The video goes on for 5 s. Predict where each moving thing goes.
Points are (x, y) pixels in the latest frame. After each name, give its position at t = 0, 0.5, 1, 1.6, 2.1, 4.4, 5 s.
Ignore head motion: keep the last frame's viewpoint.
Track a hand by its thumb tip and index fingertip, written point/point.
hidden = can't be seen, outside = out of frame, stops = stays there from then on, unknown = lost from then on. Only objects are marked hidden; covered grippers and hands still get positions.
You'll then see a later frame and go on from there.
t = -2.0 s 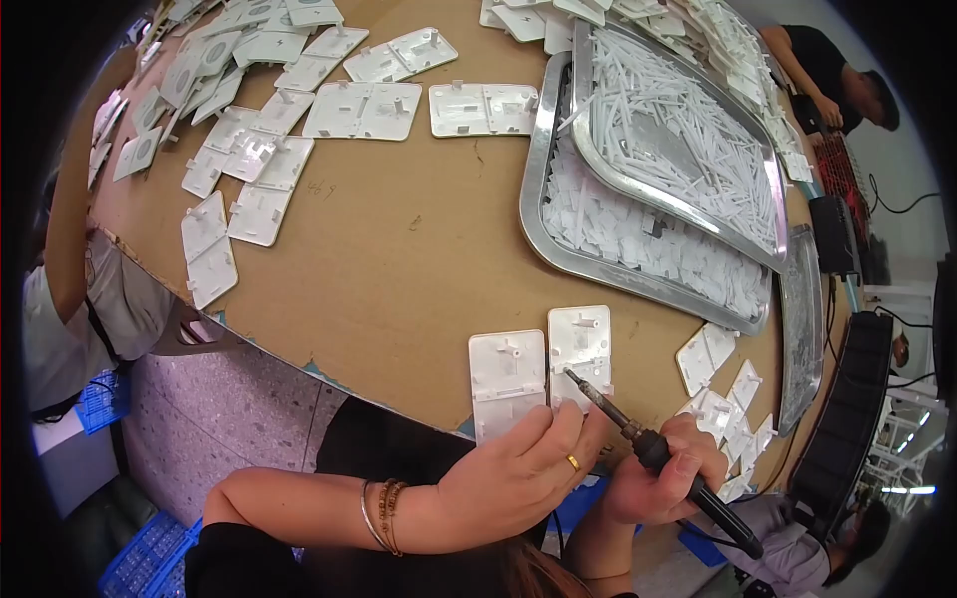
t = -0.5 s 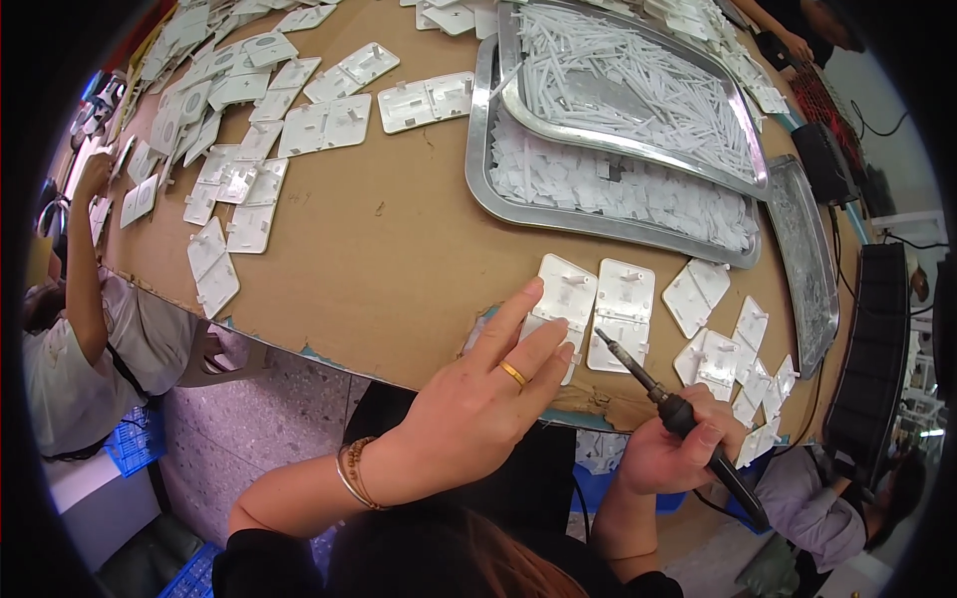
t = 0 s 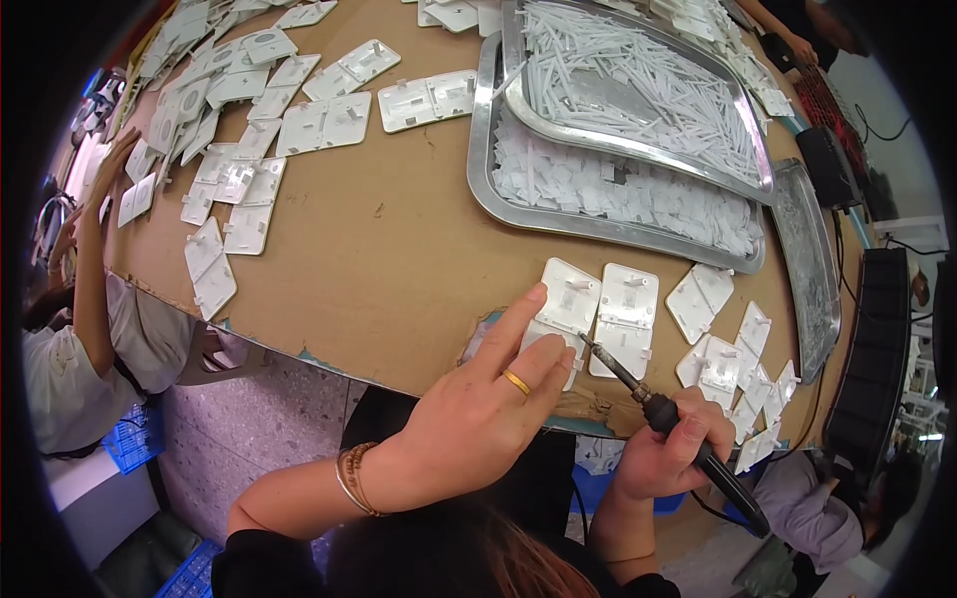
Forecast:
black soldering iron: (662, 414) (663, 414) (659, 392) (663, 393) (660, 378) (716, 395) (732, 375)
white plastic cover plate: (562, 315) (563, 317) (565, 317) (566, 318) (568, 318) (613, 330) (674, 351)
white plastic cover plate: (624, 321) (624, 321) (624, 321) (624, 321) (624, 321) (666, 355) hidden
white plastic cover plate: (323, 123) (323, 123) (323, 123) (323, 123) (323, 123) (323, 123) (296, 134)
left hand: (529, 390)/(564, 367) (531, 394)/(562, 367) (531, 396)/(562, 369) (532, 397)/(560, 368) (536, 401)/(560, 368) (596, 379)/(588, 299) (425, 124)/(401, 70)
right hand: (692, 418)/(684, 419) (693, 419)/(690, 413) (687, 399)/(681, 391) (692, 396)/(684, 390) (690, 386)/(684, 377) (715, 442)/(730, 396) (731, 436)/(739, 385)

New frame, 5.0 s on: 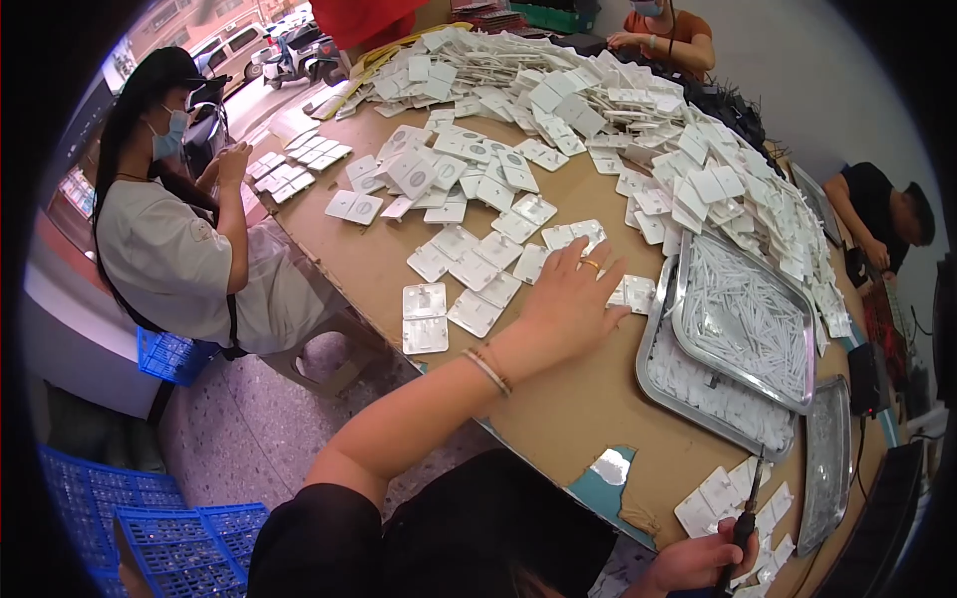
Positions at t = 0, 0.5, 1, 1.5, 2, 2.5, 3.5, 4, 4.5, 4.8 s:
black soldering iron: (745, 526) (742, 520) (746, 524) (705, 545) (695, 550) (696, 552) (699, 556) (699, 558) (699, 560) (691, 573)
white plastic cover plate: (627, 293) (625, 330) (658, 462) (667, 485) stops
white plastic cover plate: (538, 266) (535, 318) (574, 440) (593, 447) stops
white plastic cover plate: (573, 238) (576, 277) (637, 414) (671, 441) (673, 456) stops
left hand: (620, 307)/(618, 262) (621, 334)/(604, 291) (658, 478)/(658, 437) (653, 507)/(665, 465) (656, 498)/(671, 466) stops
right hand: (734, 564)/(748, 537) (736, 550)/(746, 528) (746, 554)/(756, 531) (704, 572)/(715, 553) (701, 566)/(703, 559) (705, 566)/(705, 561) (715, 564)/(705, 570) unknown

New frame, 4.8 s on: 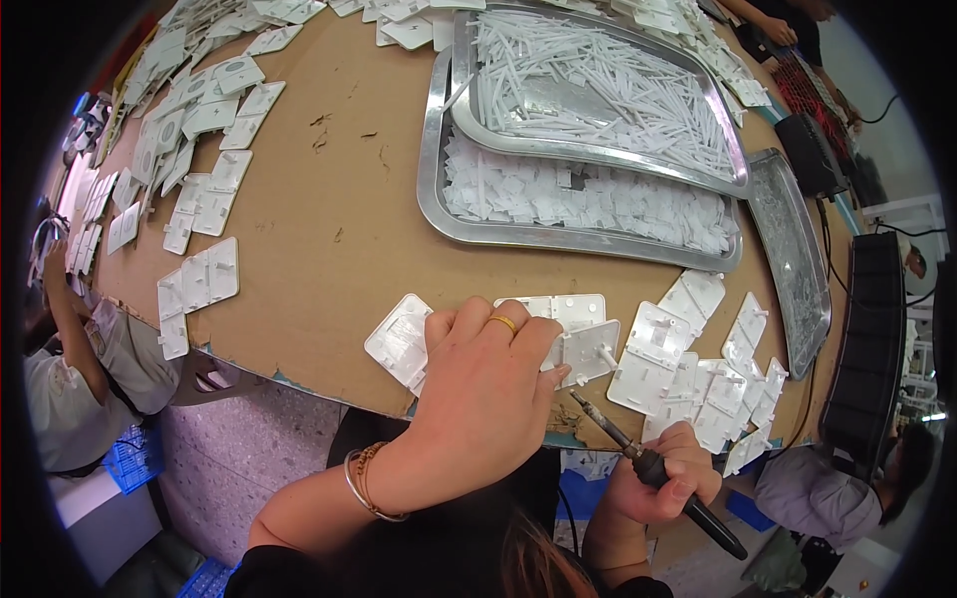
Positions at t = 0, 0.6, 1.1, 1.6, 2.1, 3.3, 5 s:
black soldering iron: (650, 468) (639, 461) (699, 464) (668, 440) (648, 439) (642, 423) (653, 414)
white plastic cover plate: (568, 356) (566, 355) (609, 365) (670, 369) stops
left hand: (549, 379)/(549, 334) (547, 379)/(545, 336) (578, 395)/(576, 350) (538, 342)/(526, 271) (545, 343)/(525, 305) (554, 345)/(538, 324) (556, 344)/(530, 311)
right hand: (678, 476)/(673, 471) (660, 472)/(658, 464) (737, 482)/(707, 476) (710, 475)/(689, 447) (672, 479)/(669, 442) (666, 446)/(669, 428) (683, 424)/(677, 421)

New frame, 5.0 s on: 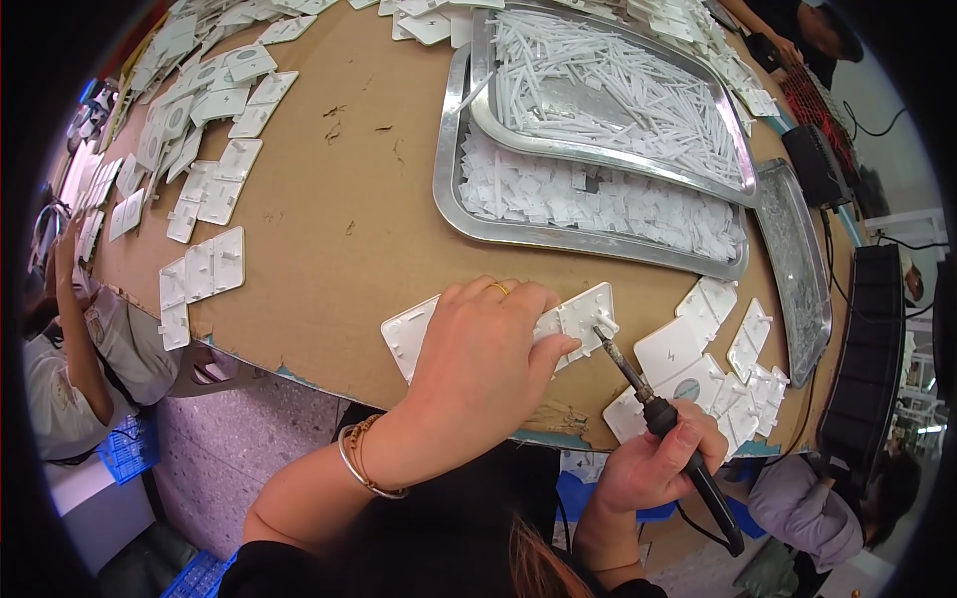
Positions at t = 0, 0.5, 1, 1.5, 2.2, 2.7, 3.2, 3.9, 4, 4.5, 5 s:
black soldering iron: (661, 417) (650, 437) (651, 433) (717, 458) (626, 426) (598, 426) (576, 420) (590, 437) (574, 436) (554, 441) (553, 439)
white plastic cover plate: (416, 341) (416, 341) (416, 341) (436, 352) (463, 367) (469, 314) (469, 316) (460, 297) (455, 301) (466, 311) hidden
white plastic cover plate: (564, 327) (565, 326) (565, 324) (594, 334) stops
left hand: (568, 344)/(543, 311) (568, 340)/(541, 311) (568, 339)/(542, 314) (543, 376)/(526, 282) (448, 353)/(434, 277) (478, 337)/(470, 326) (470, 336)/(461, 319) (464, 312)/(468, 307) stops
right hand: (690, 428)/(684, 425) (681, 446)/(672, 450) (681, 438)/(673, 447) (713, 530)/(732, 475) (633, 497)/(654, 429) (596, 482)/(628, 423) (568, 462)/(602, 421) (598, 493)/(617, 441) (590, 485)/(606, 441) (563, 474)/(580, 441) (563, 466)/(578, 437)

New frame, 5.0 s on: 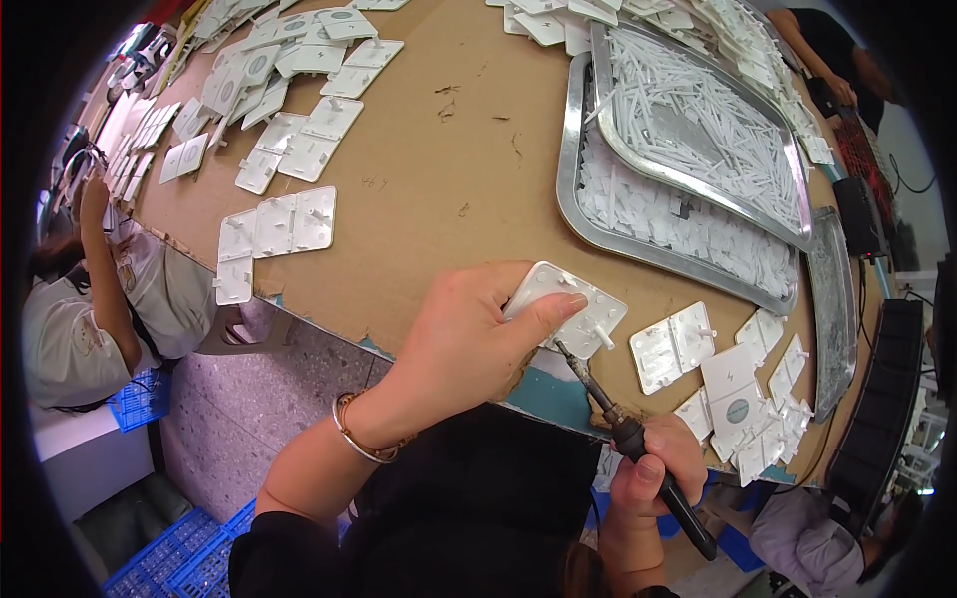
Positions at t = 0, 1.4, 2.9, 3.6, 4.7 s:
black soldering iron: (630, 438) (644, 427) (631, 409) (675, 440) (719, 397)
white plastic cover plate: hidden (565, 307) (544, 315) (574, 315) hidden
white plastic cover plate: (293, 223) (293, 223) (293, 223) (293, 223) (460, 326)
white plastic cover plate: (320, 139) (320, 139) (320, 139) (320, 139) (490, 225)
white plastic cover plate: (269, 152) (269, 152) (269, 152) (269, 152) (420, 206)
right hand: (636, 464)/(650, 438) (656, 454)/(667, 425) (639, 444)/(653, 405) (668, 502)/(688, 436) (713, 466)/(725, 409)

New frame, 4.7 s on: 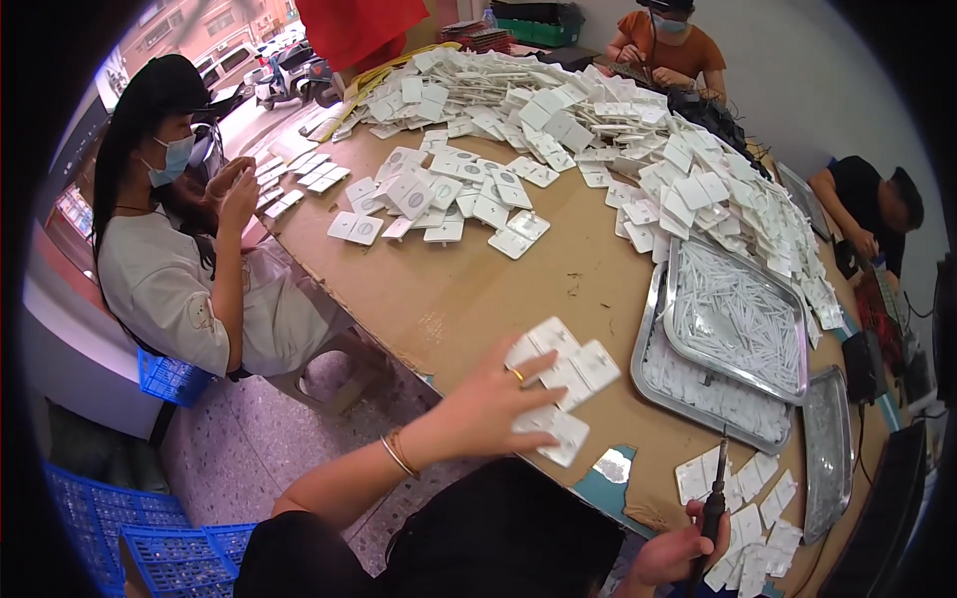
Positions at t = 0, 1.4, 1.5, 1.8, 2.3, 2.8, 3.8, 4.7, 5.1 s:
black soldering iron: (715, 505) (776, 524) (780, 526) (746, 528) (743, 537) (724, 534) (711, 528) (710, 527) (700, 539)
white plastic cover plate: (550, 434) (666, 511) (666, 510) stops
white plastic cover plate: (580, 374) (694, 459) stops
white plastic cover plate: (540, 350) (669, 435) (667, 435) (665, 424) (665, 424) (665, 424) hidden hidden hidden
left hand: (547, 440)/(559, 394) (652, 533)/(686, 495) (653, 533)/(687, 493) (655, 530)/(684, 484) (680, 496)/(695, 452) (679, 476)/(688, 440) (687, 464)/(691, 447) stops
right hand: (705, 552)/(719, 516) (770, 559)/(779, 527) (773, 562)/(784, 531) (751, 549)/(758, 533) (758, 555)/(753, 542) (730, 559)/(738, 540) (705, 547)/(718, 538) (706, 547)/(717, 539) (697, 553)/(709, 547)

